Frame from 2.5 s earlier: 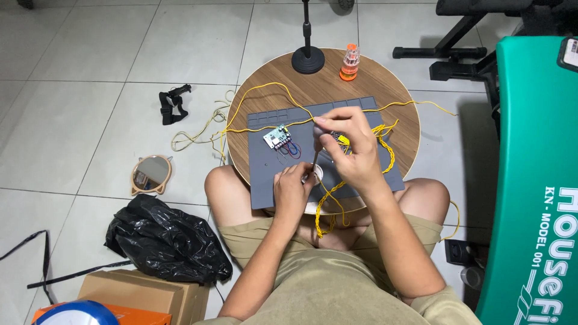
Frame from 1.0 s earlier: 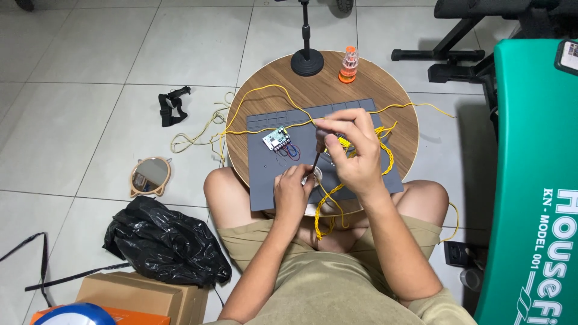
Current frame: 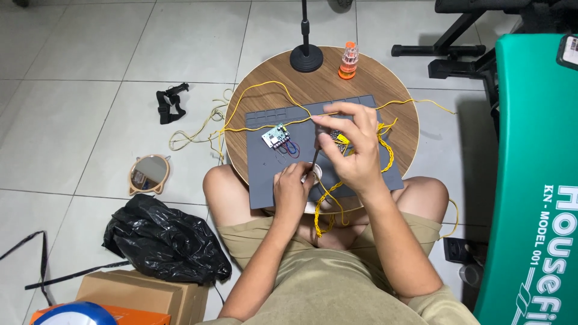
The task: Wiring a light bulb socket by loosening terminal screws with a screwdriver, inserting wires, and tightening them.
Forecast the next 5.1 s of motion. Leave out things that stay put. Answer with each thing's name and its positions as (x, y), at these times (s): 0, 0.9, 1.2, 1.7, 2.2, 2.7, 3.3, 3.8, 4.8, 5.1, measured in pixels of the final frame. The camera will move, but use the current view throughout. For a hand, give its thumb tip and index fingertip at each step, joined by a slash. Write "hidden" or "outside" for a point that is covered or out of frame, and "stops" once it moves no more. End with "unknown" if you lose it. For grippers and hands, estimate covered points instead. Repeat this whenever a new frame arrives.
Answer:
purple-handled screwdriver: (318, 144) (317, 146) (320, 144) (316, 143) (319, 142) (313, 146) (313, 150) (313, 153) stops
left hand: (312, 174)/(313, 170) (311, 176)/(312, 171) (311, 177)/(313, 171) (312, 175)/(312, 167) (315, 187)/(308, 168) stops
right hand: (317, 133)/(313, 119) (319, 131)/(312, 122) (318, 127)/(319, 118) (317, 130)/(309, 121) (327, 134)/(322, 116) (319, 140)/(313, 124) (306, 142)/(315, 125) (303, 142)/(320, 125) (302, 150)/(303, 131) (303, 149)/(310, 128)

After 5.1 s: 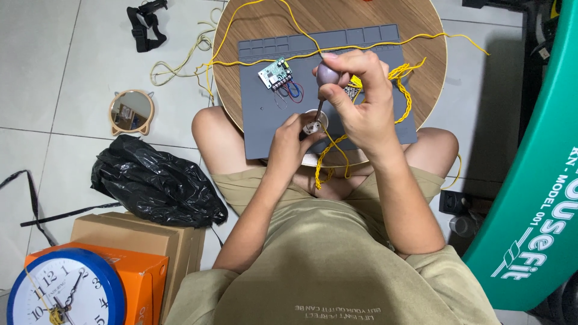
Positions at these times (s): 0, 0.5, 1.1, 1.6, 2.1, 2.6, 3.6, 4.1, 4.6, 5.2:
purple-handled screwdriver: (322, 97) (321, 94) (326, 87) (322, 89) (334, 83) (332, 84) (334, 85) (521, 60) (452, 140) (394, 103)
white light bulb socket: (314, 124) (315, 124) (322, 130) (324, 133) (334, 135) (333, 135) (327, 132) (328, 128) (331, 131) (331, 147)
left hand: (324, 137)/(317, 116) (324, 136)/(317, 115) (327, 138)/(319, 120) (327, 139)/(317, 121) (329, 139)/(321, 121) (327, 139)/(319, 120) (324, 138)/(308, 111) (321, 139)/(307, 114) (322, 139)/(311, 116) (350, 207)/(339, 195)
right hand: (314, 91)/(326, 62) (319, 89)/(328, 53) (315, 91)/(332, 57) (308, 92)/(322, 53) (325, 89)/(333, 45) (320, 93)/(336, 47) (320, 92)/(342, 45) (519, 61)/outside (465, 144)/(491, 160) (394, 116)/(402, 114)

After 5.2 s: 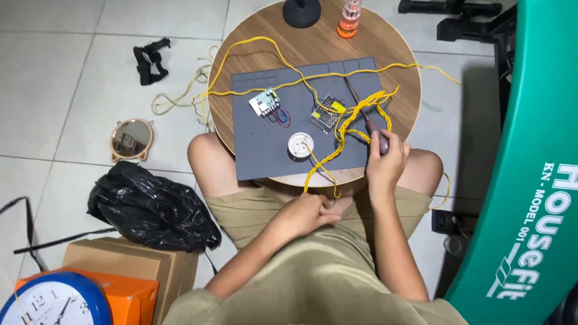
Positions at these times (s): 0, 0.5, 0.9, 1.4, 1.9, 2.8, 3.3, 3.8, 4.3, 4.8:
purple-handled screwdriver: (368, 121) (357, 108) stops
white light bulb socket: (300, 145) (300, 145) (300, 145) (300, 145) (300, 145) (286, 155) (286, 140) (289, 129) (284, 145) (284, 145)
short yellow wire: (332, 180) (338, 189) (330, 188) (337, 197) (293, 214) stops
long yellow wire: (330, 74) (330, 74) (330, 74) (330, 74) (330, 74) (322, 67) (327, 61) (328, 79) (399, 83) (449, 190)
left hand: (336, 221)/(326, 210) (341, 207)/(345, 206) (338, 194)/(354, 206) (344, 200)/(358, 209) (292, 201)/(292, 208) (177, 98)/(179, 96) (239, 79)/(245, 75) (299, 145)/(306, 140) (315, 180)/(326, 171) (289, 185)/(296, 176)
right hand: (372, 134)/(380, 132) (369, 128)/(368, 120) (368, 179)/(364, 190) (388, 184)/(381, 180) (377, 198)/(379, 193) (295, 174)/(291, 149) (294, 154)/(293, 124) (307, 145)/(295, 118) (406, 99)/(384, 76) (519, 174)/(513, 169)

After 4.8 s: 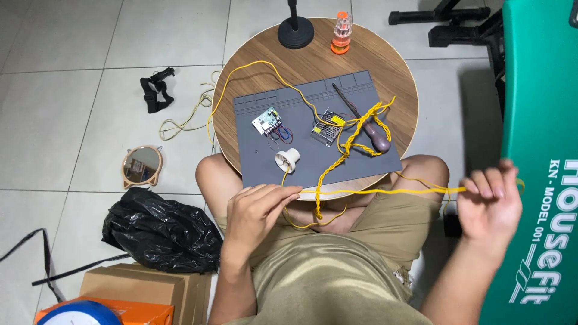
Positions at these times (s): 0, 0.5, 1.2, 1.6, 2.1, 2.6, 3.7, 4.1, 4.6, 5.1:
long yellow wire: (447, 190) (403, 216) (422, 217) (424, 217) (434, 219) (425, 218) (398, 206) (404, 204) stops
left hand: (290, 199)/(296, 189) (320, 222)/(319, 214) (326, 221)/(331, 216) (323, 213)/(333, 207) (263, 172)/(282, 153) (284, 167)/(294, 142) (300, 167)/(287, 144) (294, 167)/(286, 140) (298, 170)/(290, 143) (299, 170)/(290, 145)
right hand: (517, 169)/(510, 164) (426, 197)/(417, 211) (338, 218)/(337, 219) (338, 218)/(337, 213) (342, 210)/(340, 206) (342, 211)/(342, 208) (299, 166)/(297, 162) (301, 170)/(302, 167) (303, 160)/(305, 160) (302, 161)/(304, 160)

